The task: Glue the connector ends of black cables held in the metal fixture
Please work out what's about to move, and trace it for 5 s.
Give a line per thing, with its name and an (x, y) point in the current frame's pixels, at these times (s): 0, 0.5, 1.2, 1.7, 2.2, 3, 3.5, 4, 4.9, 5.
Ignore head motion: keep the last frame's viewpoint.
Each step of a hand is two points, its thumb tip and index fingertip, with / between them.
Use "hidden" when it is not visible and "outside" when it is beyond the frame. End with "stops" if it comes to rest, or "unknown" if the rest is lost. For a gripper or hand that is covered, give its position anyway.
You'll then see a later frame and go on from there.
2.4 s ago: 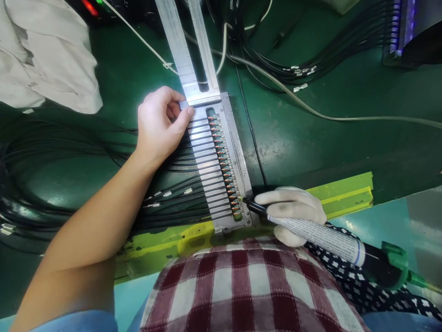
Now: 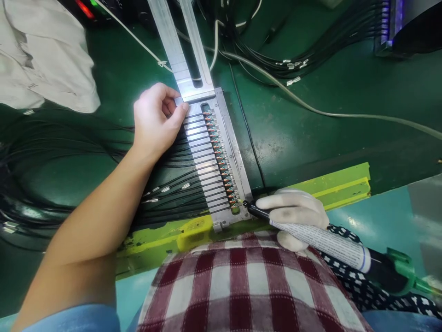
glue syringe with green cap: (335, 245) (331, 244) (332, 245) (336, 249) (334, 250) (335, 251) (333, 247) (335, 250) (371, 175) (422, 123)
left hand: (187, 109)/(180, 103) (189, 108)/(180, 103) (187, 109)/(181, 103) (188, 107)/(180, 103) (190, 105)/(179, 102) (189, 107)/(179, 102) (185, 109)/(179, 101) (187, 107)/(179, 101) (185, 107)/(177, 101) (196, 100)/(188, 98)
right hand: (272, 226)/(268, 221) (271, 222)/(269, 219) (274, 223)/(268, 221) (274, 229)/(270, 223) (274, 229)/(270, 225) (274, 231)/(270, 230) (274, 229)/(270, 225) (275, 230)/(272, 228) (362, 171)/(331, 161) outside/(392, 102)

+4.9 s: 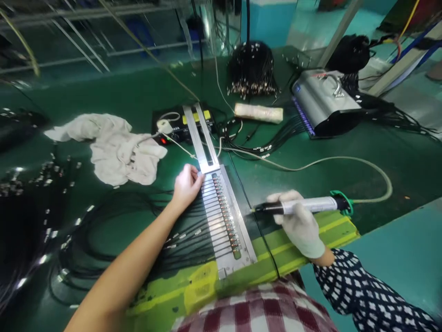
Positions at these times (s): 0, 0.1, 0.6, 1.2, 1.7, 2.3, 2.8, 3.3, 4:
glue syringe with green cap: (304, 206) (315, 176) (327, 161) (354, 169) (306, 173) (243, 129) (236, 127) (230, 125) (230, 125)
taped cardboard tube: (259, 113) (259, 113) (266, 116) (259, 131) (254, 162) (273, 170) (253, 159) stops
hinged metal fixture: (225, 221) (225, 221) (225, 221) (225, 221) (225, 221) (225, 221) (222, 210) (212, 231) (228, 216)
left hand: (201, 177)/(197, 174) (208, 173)/(204, 172) (261, 122)/(264, 111) (244, 127)/(246, 132) (246, 156)/(247, 157) (180, 190)/(180, 194) (181, 191)/(182, 196) (179, 192)/(181, 196) (206, 292)/(209, 268)
right hand: (296, 204)/(283, 200) (317, 169)/(299, 169) (335, 151)/(316, 151) (359, 158)/(336, 157) (295, 162)/(278, 150) (240, 128)/(244, 132) (176, 127)/(184, 125) (163, 65)/(177, 76) (254, 238)/(247, 233)

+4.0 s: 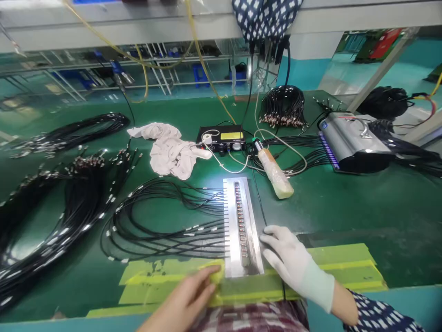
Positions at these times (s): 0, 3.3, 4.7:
hinged metal fixture: (242, 228) (411, 192) (411, 192)
silver UV curing lamp: (354, 143) (373, 138) outside
left hand: (215, 285)/(219, 268) (257, 196)/(247, 201) (255, 198)/(246, 203)
right hand: (268, 248)/(260, 243) (401, 115)/(400, 117) outside

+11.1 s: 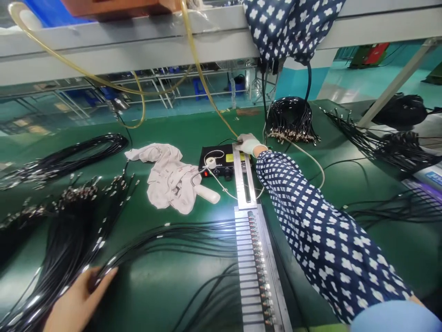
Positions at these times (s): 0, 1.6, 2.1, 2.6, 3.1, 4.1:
bundle of black cables: (148, 249) (156, 307) (142, 310) (150, 310) (156, 315) (147, 266)
left hand: (116, 271)/(110, 265) (196, 235)/(183, 245) (191, 293)/(189, 264) outside/(197, 328) (216, 311)/outside (186, 251)/(186, 232)
right hand: (234, 146)/(235, 140) (265, 232)/(261, 213) (264, 232)/(261, 214) (264, 232)/(259, 215) stops

